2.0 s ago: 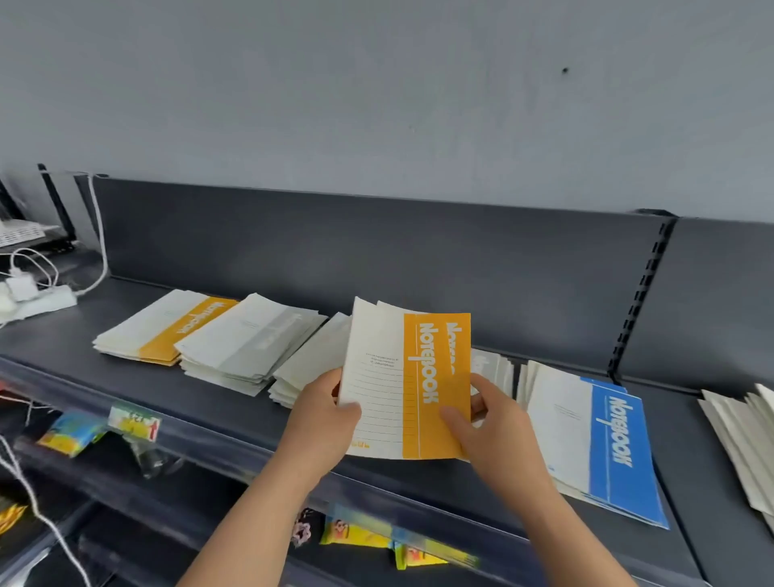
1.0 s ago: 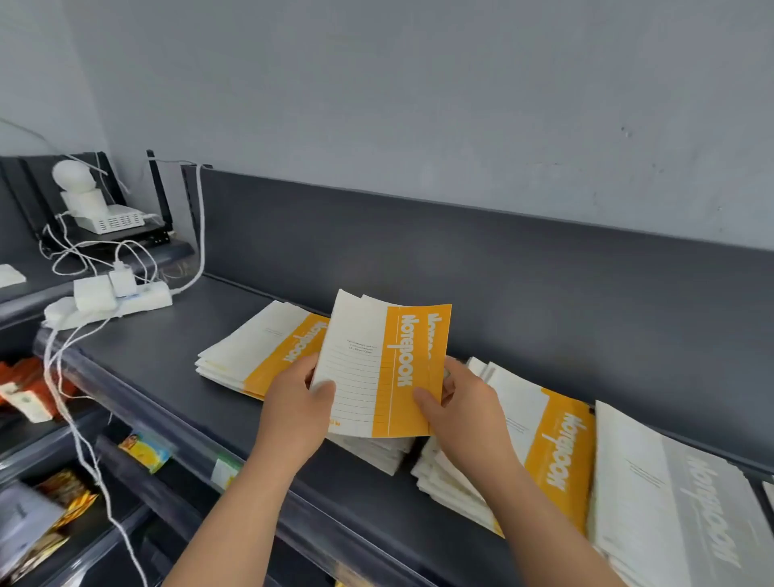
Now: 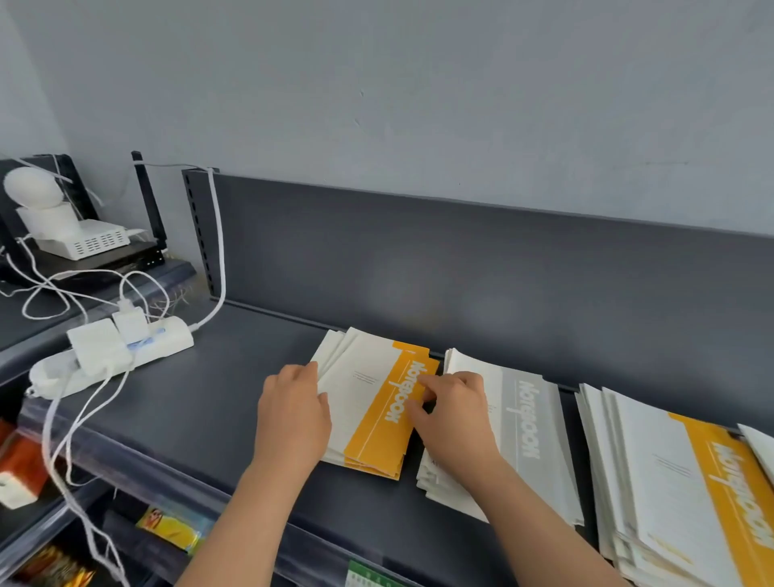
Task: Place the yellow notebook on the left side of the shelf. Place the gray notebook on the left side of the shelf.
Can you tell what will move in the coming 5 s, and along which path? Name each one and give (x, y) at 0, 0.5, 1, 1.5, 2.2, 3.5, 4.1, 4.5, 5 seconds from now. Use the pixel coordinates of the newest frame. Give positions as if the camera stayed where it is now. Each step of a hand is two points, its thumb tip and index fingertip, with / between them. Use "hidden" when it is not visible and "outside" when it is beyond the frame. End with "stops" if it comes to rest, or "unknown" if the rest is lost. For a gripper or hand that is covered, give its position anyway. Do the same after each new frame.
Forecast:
gray and white notebooks: hidden hidden hidden hidden outside outside outside (699, 468) (528, 425)
left hand: (317, 388)/(314, 362) (482, 386)/(479, 364) outside outside outside outside outside outside (561, 472)/(558, 447)
right hand: (412, 392)/(415, 399) (551, 413)/(549, 389) outside outside outside outside outside outside (678, 475)/(662, 434)

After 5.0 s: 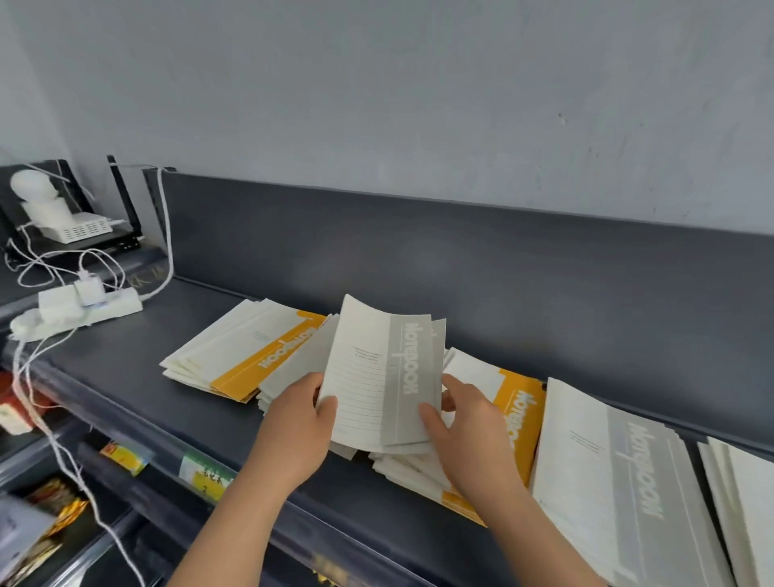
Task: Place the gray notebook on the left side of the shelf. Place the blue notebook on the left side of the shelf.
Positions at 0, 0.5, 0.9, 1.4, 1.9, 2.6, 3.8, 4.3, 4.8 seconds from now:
gray and white notebooks: (382, 376) (349, 367) (354, 371) (332, 353) stops
left hand: (331, 389)/(343, 375) (285, 356)/(292, 347) (287, 346)/(285, 336) (411, 374)/(421, 373) (691, 479)/(683, 451) outside outside outside outside
right hand: (421, 395)/(431, 370) (357, 388)/(371, 401) (361, 381)/(368, 379) (489, 416)/(500, 402) outside outside outside outside outside

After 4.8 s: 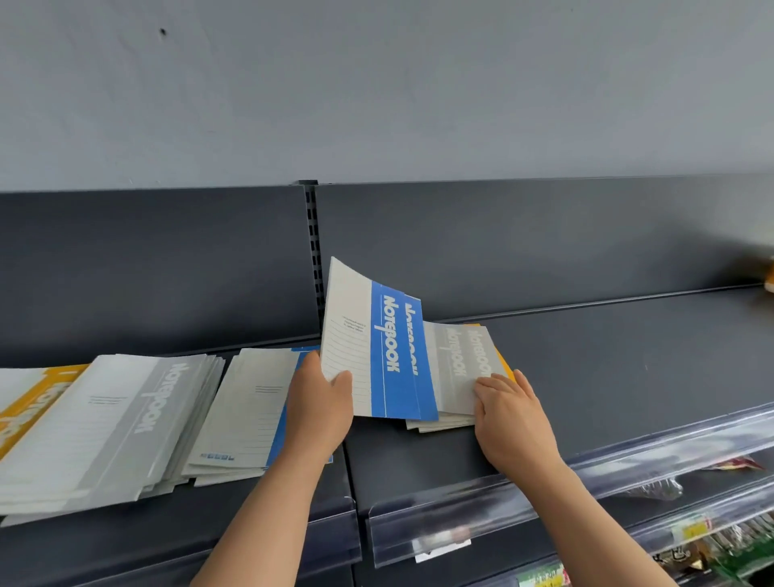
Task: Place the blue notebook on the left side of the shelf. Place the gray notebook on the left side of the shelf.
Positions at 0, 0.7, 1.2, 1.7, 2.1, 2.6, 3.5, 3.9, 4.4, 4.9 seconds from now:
blue and white notebooks: (375, 347) (265, 396) (249, 399) stops
gray and white notebooks: (457, 367) (457, 367) (457, 367) (425, 371) (411, 370) (383, 350) outside outside outside outside
left hand: (337, 369)/(340, 360) (223, 411)/(201, 398) (270, 376)/(269, 358) (393, 368)/(383, 380) (387, 373)/(378, 367) (374, 359)/(361, 337) outside outside outside outside
right hand: (485, 395)/(473, 408) (291, 405)/(318, 391) (373, 390)/(382, 372) (452, 390)/(450, 387) (476, 387)/(475, 398) (438, 365)/(444, 346) outside outside outside outside

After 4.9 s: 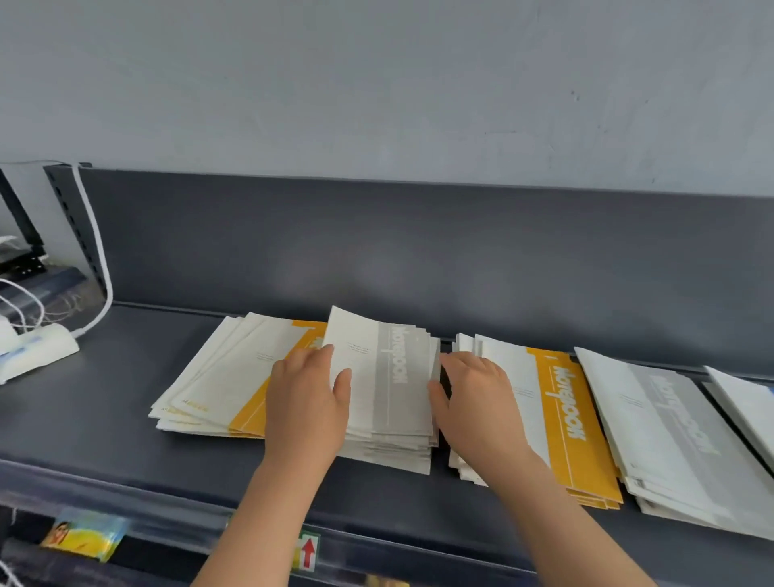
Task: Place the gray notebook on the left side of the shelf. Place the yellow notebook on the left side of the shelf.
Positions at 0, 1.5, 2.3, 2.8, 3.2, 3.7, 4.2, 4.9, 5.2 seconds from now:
yellow and white notebooks: outside outside outside outside outside (630, 414) (415, 405) (273, 349) (259, 341)
left hand: (344, 362)/(328, 337) outside outside outside outside (761, 493)/(756, 437) (395, 453)/(400, 417) (201, 364)/(232, 342) (177, 343)/(204, 329)
right hand: (434, 374)/(434, 369) outside outside outside outside outside (511, 443)/(515, 400) (311, 351)/(323, 339) (286, 345)/(299, 350)

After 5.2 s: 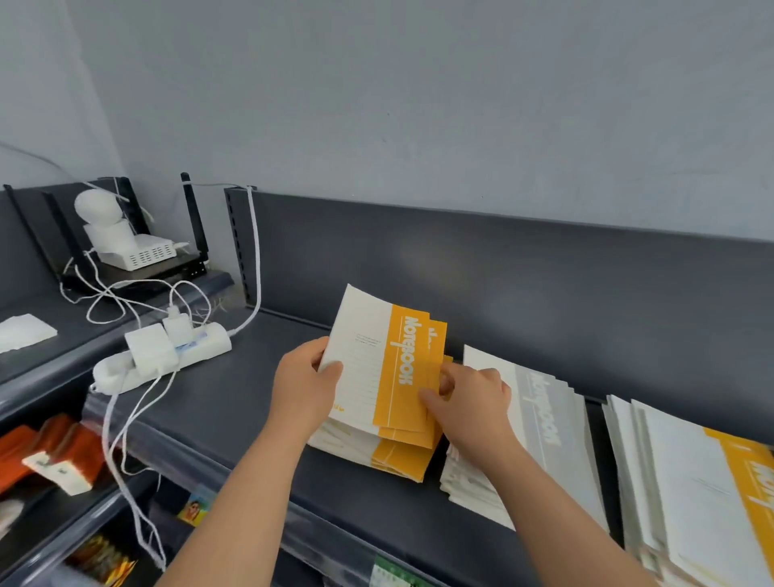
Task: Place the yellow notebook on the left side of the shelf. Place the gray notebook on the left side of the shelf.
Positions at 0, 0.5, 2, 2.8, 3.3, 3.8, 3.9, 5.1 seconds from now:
yellow and white notebooks: (382, 364) (378, 395) hidden hidden hidden hidden hidden (447, 430)
left hand: (332, 363)/(356, 353) (339, 382)/(343, 383) outside outside outside outside outside outside
right hand: (426, 379)/(436, 386) (430, 389)/(431, 373) outside unknown

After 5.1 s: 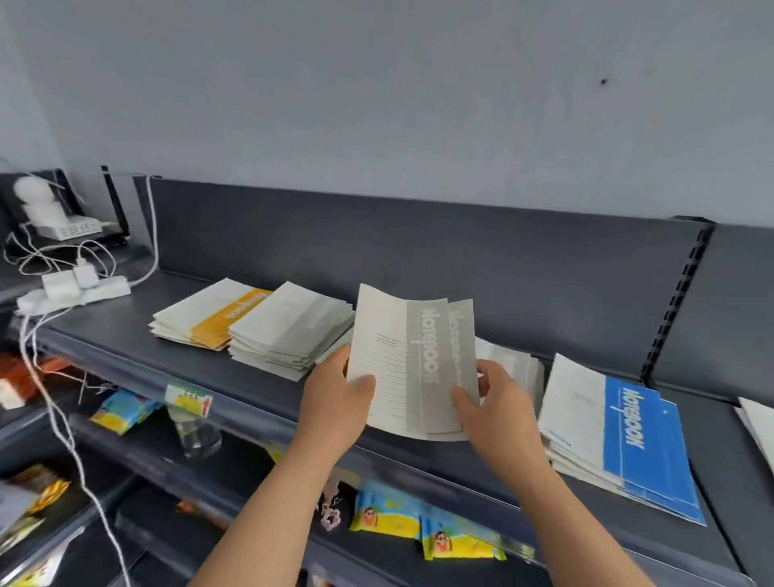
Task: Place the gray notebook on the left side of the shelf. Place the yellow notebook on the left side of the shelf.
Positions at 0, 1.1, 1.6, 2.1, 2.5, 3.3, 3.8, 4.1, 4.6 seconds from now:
gray and white notebooks: (411, 366) (469, 380) (428, 370) stops
yellow and white notebooks: (759, 430) (759, 430) (759, 430) (769, 476) (751, 474) (725, 439) (505, 371) (372, 343) (270, 318)
left hand: (368, 372)/(387, 355) (429, 368)/(428, 337) (637, 386)/(650, 389) outside/(755, 473) (756, 467)/(737, 452) (759, 457)/(746, 429) (483, 380)/(483, 362) (316, 345)/(328, 328) (206, 312)/(222, 301)
right hand: (456, 383)/(463, 358) (509, 397)/(525, 409) (748, 442)/(751, 433) outside outside outside (559, 395)/(570, 378) (386, 353)/(402, 339) (271, 317)/(288, 310)

